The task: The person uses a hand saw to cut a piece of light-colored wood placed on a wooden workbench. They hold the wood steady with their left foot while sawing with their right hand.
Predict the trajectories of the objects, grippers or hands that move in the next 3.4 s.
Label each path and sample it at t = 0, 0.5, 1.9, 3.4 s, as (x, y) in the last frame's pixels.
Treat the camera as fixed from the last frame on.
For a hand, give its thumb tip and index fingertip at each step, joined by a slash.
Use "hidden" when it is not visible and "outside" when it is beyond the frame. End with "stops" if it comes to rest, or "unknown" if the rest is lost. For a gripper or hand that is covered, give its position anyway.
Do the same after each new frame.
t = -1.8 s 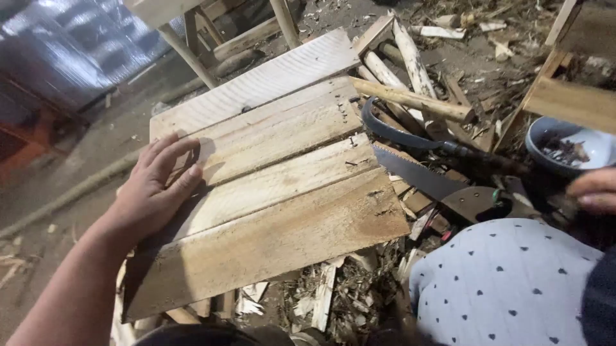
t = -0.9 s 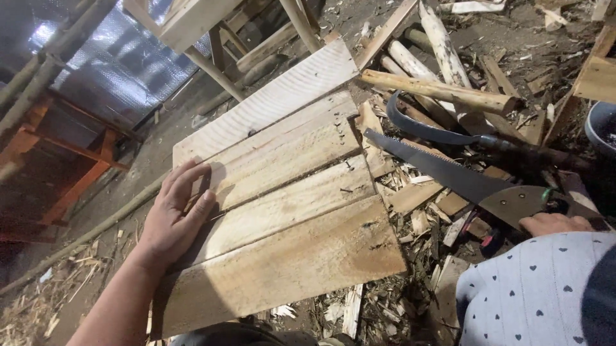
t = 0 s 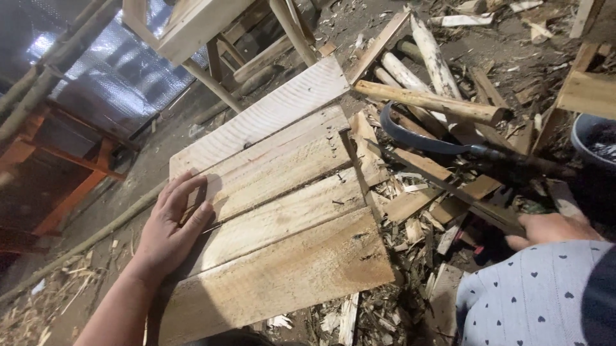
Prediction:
hand saw with wooden handle: (462, 196) (485, 149) (404, 69) (414, 105)
left hand: (209, 207)/(208, 180) (212, 206)/(207, 176) (305, 11)/(329, 43) (300, 52)/(308, 81)
right hand: (505, 240)/(523, 238) (554, 191)/(560, 210) (499, 178)/(532, 93) (484, 218)/(435, 136)

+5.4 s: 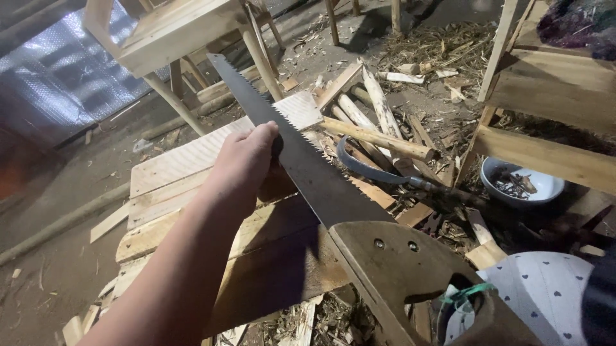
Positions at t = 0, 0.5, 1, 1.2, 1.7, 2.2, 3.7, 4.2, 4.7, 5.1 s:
hand saw with wooden handle: (342, 207) (346, 207) (349, 205) (351, 202) (349, 212) (359, 202) (378, 239) (373, 236) (358, 212) (352, 207)
left hand: (280, 128)/(284, 146) (286, 127)/(288, 143) (291, 130)/(293, 147) (277, 137)/(283, 149) (267, 137)/(283, 153) (284, 97)/(295, 132) (284, 108)/(274, 109) (278, 111)/(274, 112) (273, 122)/(275, 117) (280, 122)/(267, 113)

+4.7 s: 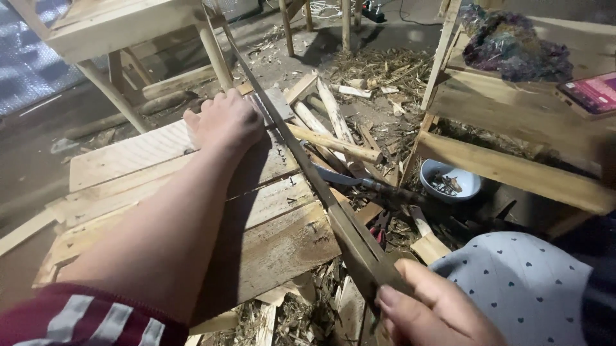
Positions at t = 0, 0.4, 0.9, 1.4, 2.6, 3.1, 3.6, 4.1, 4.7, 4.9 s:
hand saw with wooden handle: (327, 200) (321, 197) (338, 213) (337, 230) (330, 214) (309, 185) (313, 204) (310, 198) (298, 174) (308, 196)
left hand: (241, 114)/(241, 111) (248, 115)/(233, 106) (241, 121)/(227, 103) (245, 94)/(226, 104) (237, 105)/(225, 107) stops
right hand: (378, 300)/(353, 292) (384, 302)/(374, 304) (401, 316)/(381, 305) (401, 344)/outside (397, 338)/(366, 315) outside/(383, 298) (361, 302)/(352, 279) (336, 259)/(344, 309) (361, 321)/(360, 267) (309, 289)/(314, 220)

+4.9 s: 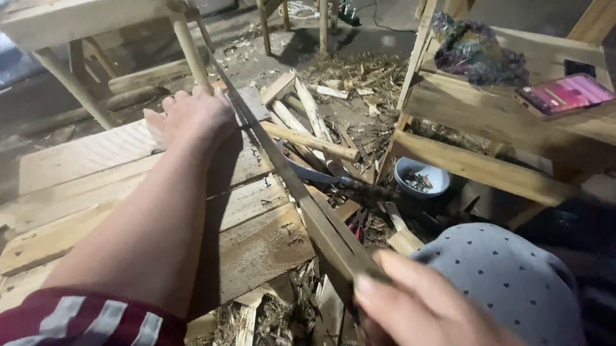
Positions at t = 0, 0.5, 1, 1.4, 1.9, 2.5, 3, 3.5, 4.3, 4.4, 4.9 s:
hand saw with wooden handle: (296, 187) (285, 166) (293, 184) (288, 175) (295, 200) (284, 171) (294, 189) (295, 178) (290, 188) (287, 188) (295, 191)
right hand: (299, 278)/(302, 212) (323, 241)/(315, 188) (386, 334)/(355, 277) (379, 337)/(350, 280) (319, 270)/(290, 205) (326, 212)/(298, 153) (376, 335)/(351, 283) (312, 236)/(305, 208) (329, 294)/(329, 301) (319, 306)/(325, 304) (321, 285)/(326, 287)

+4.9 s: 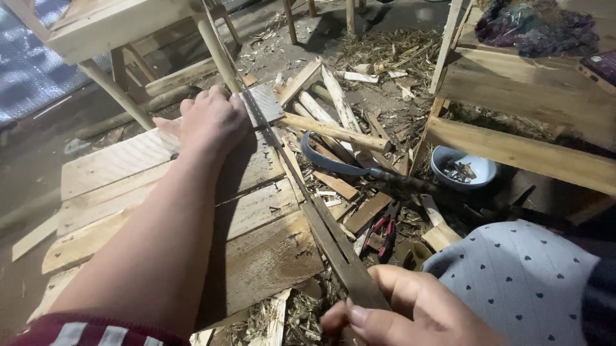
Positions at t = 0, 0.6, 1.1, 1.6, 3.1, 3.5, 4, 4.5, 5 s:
hand saw with wooden handle: (304, 192) (305, 185) (343, 161) (331, 191) (320, 217) (328, 211) (329, 219) (322, 210) (314, 198)
left hand: (227, 96)/(228, 104) (230, 98)/(226, 103) (230, 90)/(225, 102) (227, 93)/(226, 102) (232, 89)/(227, 100) (230, 93)/(227, 101) (233, 91)/(228, 109) (234, 84)/(227, 103) (237, 87)/(235, 105)
right hand: (332, 295)/(339, 296) (341, 253)/(335, 268) (419, 266)/(403, 286) (403, 303)/(377, 307) (383, 332)/outside (398, 327)/(376, 337) (395, 334)/outside (391, 325)/(374, 342) (354, 286)/(337, 310)

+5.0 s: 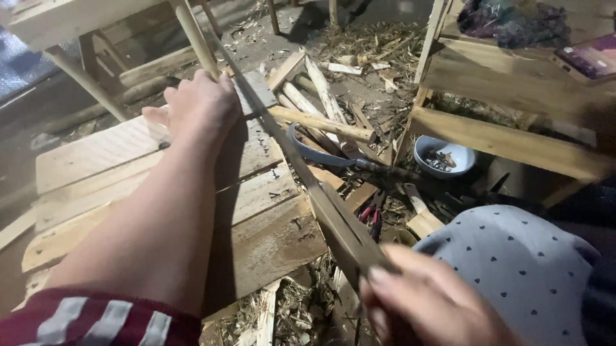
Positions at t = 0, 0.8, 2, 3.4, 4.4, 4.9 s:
hand saw with wooden handle: (310, 181) (296, 150) (309, 181) (300, 163) (298, 169) (301, 174)
right hand: (352, 265)/(335, 290) (358, 228)/(347, 262) (338, 255)/(326, 297) (353, 238)/(349, 271) (350, 238)/(348, 271) (349, 233)/(346, 266)

